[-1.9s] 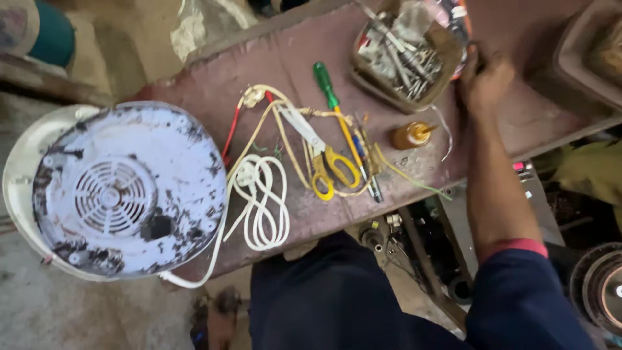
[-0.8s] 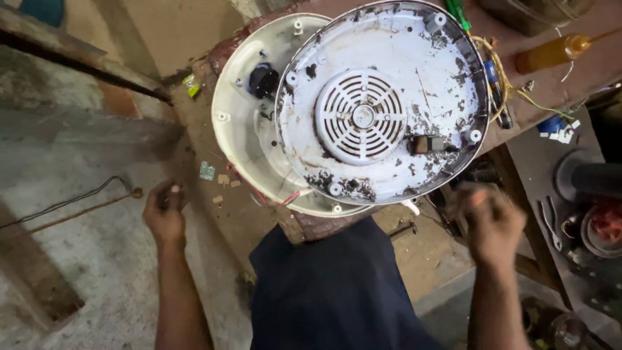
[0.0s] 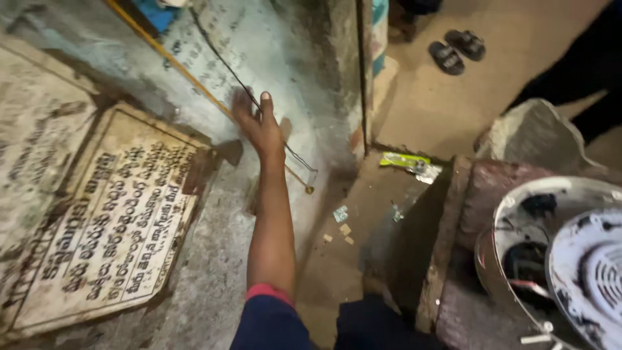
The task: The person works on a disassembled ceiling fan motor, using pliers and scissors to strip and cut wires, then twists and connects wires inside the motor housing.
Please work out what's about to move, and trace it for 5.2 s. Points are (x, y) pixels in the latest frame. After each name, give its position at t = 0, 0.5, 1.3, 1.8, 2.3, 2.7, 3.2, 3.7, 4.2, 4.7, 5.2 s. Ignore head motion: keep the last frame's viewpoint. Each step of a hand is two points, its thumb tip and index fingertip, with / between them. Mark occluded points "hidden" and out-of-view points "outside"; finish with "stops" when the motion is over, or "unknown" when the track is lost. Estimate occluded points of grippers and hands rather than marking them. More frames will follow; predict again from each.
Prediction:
pale blue vented base cover: (595, 282) (595, 282) (595, 282) (595, 282) (595, 282) (595, 282) (595, 282) (595, 282) (595, 282) (520, 214) (506, 201)
cream motor housing: (549, 258) (549, 258) (549, 258) (549, 258) (549, 258) (549, 258) (549, 258) (549, 258) (549, 258) (442, 207) (463, 217)
long black twin test wire: (255, 101) (152, 274) (351, 239) (572, 297) (621, 265) outside (388, 199) (139, 266) (210, 219) stops
left hand: (274, 105)/(259, 99) (197, 275)/(198, 277) (396, 278)/(397, 275) (503, 207)/(498, 197) (550, 187)/(533, 183) (549, 188)/(534, 185) (486, 175)/(478, 173) (283, 231)/(279, 226) (287, 217)/(266, 208) (380, 163)/(399, 148) (389, 185)/(411, 149)
right hand: (410, 259)/(399, 248) (313, 200)/(304, 207) (423, 323)/(442, 291) (545, 313)/(554, 303) (550, 282)/(557, 273) (551, 282)/(556, 274) (489, 302)/(498, 282) (324, 263)/(324, 254) (477, 259)/(492, 240) (576, 245)/(584, 216) (586, 210)/(559, 210)

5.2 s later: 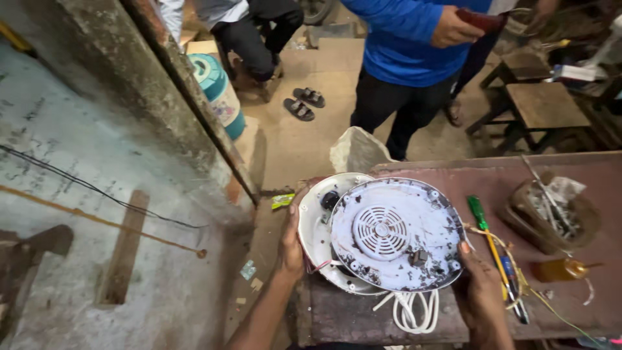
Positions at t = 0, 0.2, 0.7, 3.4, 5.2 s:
pale blue vented base cover: (398, 234) (400, 232) (525, 173) (432, 171) (386, 187)
left hand: (289, 206)/(314, 183) (289, 203)/(311, 184) (238, 166)/(257, 162) unknown
right hand: (467, 249)/(451, 250) (467, 246)/(455, 249) (579, 236)/(560, 217) (466, 220)/(472, 198) (443, 189)/(447, 171)

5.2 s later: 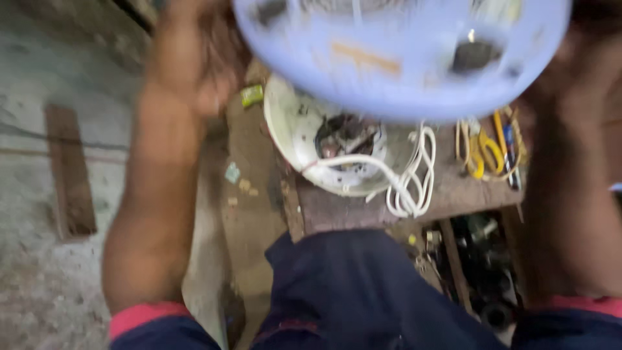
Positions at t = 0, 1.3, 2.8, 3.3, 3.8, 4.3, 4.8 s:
pale blue vented base cover: (403, 44) outside outside outside (616, 29) (505, 85) (479, 80)
cream motor housing: (340, 136) (340, 136) (340, 136) (340, 136) (369, 99) (365, 92) (359, 93)
left hand: outside (274, 118)/(265, 99) (238, 40)/(230, 6) (350, 90)/(357, 85) (345, 55)/outside (307, 88)/(312, 71) (300, 68)/(307, 58)
right hand: (495, 42)/(511, 8) (496, 64)/(500, 23) (360, 133)/(361, 115) (472, 101)/(464, 59) outside (534, 127)/(536, 113) (521, 98)/(510, 88)

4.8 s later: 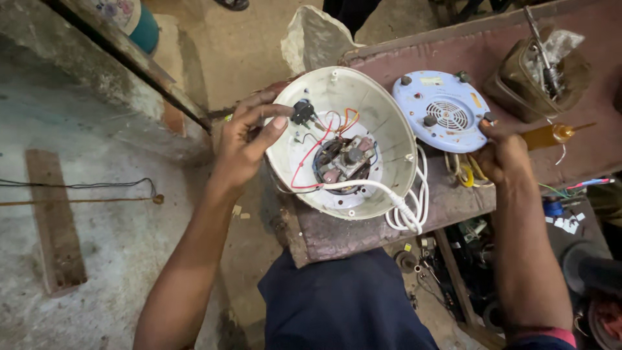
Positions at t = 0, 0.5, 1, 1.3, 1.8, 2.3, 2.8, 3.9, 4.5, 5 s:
pale blue vented base cover: (442, 111) (445, 109) (445, 109) (445, 109) (474, 101) outside outside outside stops
cream motor housing: (340, 143) (341, 143) (335, 165) (370, 159) stops
short red wire piece: hidden hidden hidden hidden hidden hidden hidden (470, 168) (475, 174) (484, 166)
white power cord with plug: (408, 204) (408, 204) (433, 184) (456, 181) stops
left hand: (283, 126)/(288, 115) (283, 137)/(283, 114) (285, 188)/(279, 161) (351, 220)/(334, 195) (481, 269)/(480, 259) (455, 198)/(454, 187) (452, 136)/(443, 133) (467, 148)/(468, 147) (478, 168)/(465, 156) (485, 192)/(471, 171)
right hand: (482, 122)/(470, 113) (411, 192)/(420, 158) (445, 195)/(446, 186) (497, 190)/(515, 174) (497, 137)/(495, 116) outside (608, 192)/outside (501, 160)/(497, 151) (493, 163)/(488, 148) (503, 164)/(500, 152)

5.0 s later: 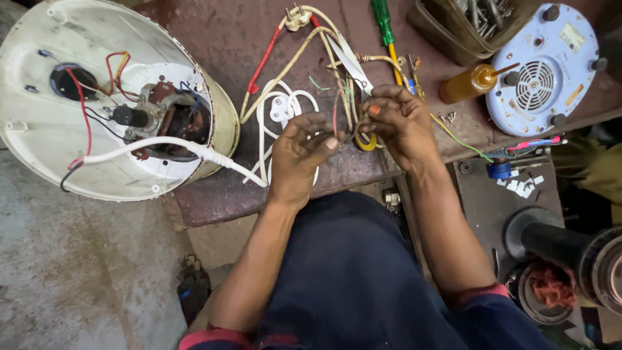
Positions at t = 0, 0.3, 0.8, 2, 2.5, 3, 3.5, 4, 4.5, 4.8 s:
yellow-handled scissors: (364, 89) (364, 89) (364, 89) (364, 89) (364, 89) (369, 103) (385, 170) (361, 140) stops
short red wire piece: (335, 112) (328, 124) (328, 125) (323, 112) (326, 112) (327, 113) (329, 117) (316, 139) (326, 122) (330, 122)
left hand: (334, 144)/(323, 119) (318, 151)/(314, 130) (321, 148)/(314, 130) (302, 132)/(302, 131) (308, 148)/(306, 132) (319, 138)/(315, 132) (312, 138)/(317, 150) (304, 161)/(317, 168) (327, 133)/(318, 126) (332, 124)/(327, 122)
right hand: (374, 110)/(375, 94) (376, 117)/(375, 102) (370, 138)/(365, 123) (354, 98)/(351, 85) (370, 69)/(379, 58) (384, 135)/(389, 126) (408, 187)/(395, 193) (393, 146)/(381, 147) (386, 154)/(379, 161) (386, 162)/(375, 166)

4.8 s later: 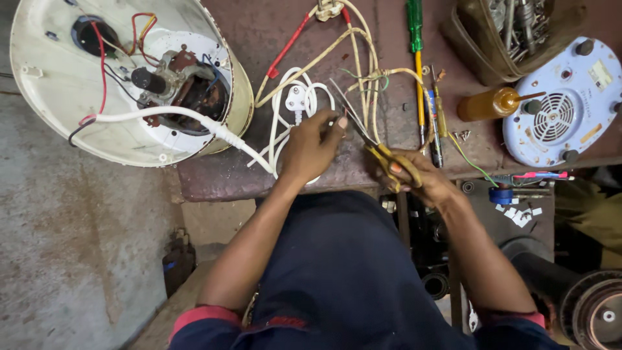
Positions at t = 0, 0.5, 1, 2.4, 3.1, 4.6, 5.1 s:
yellow-handled scissors: (374, 148) (371, 152) (377, 146) (380, 146) (389, 159) (404, 169) (409, 163)
short red wire piece: (344, 119) (336, 120) (341, 122) (344, 114) (346, 116) (355, 116) (358, 121)
left hand: (346, 122)/(341, 119) (337, 123)/(336, 121) (336, 115)/(345, 121) (345, 120)/(341, 119) (347, 123)/(342, 124) (352, 118)/(355, 123) (356, 121)/(357, 128)
right hand: (392, 170)/(379, 172) (387, 176)/(375, 172) (403, 170)/(380, 170) (399, 167)/(384, 172) (389, 179)/(378, 182) (385, 185)/(390, 196) (400, 172)/(392, 191)

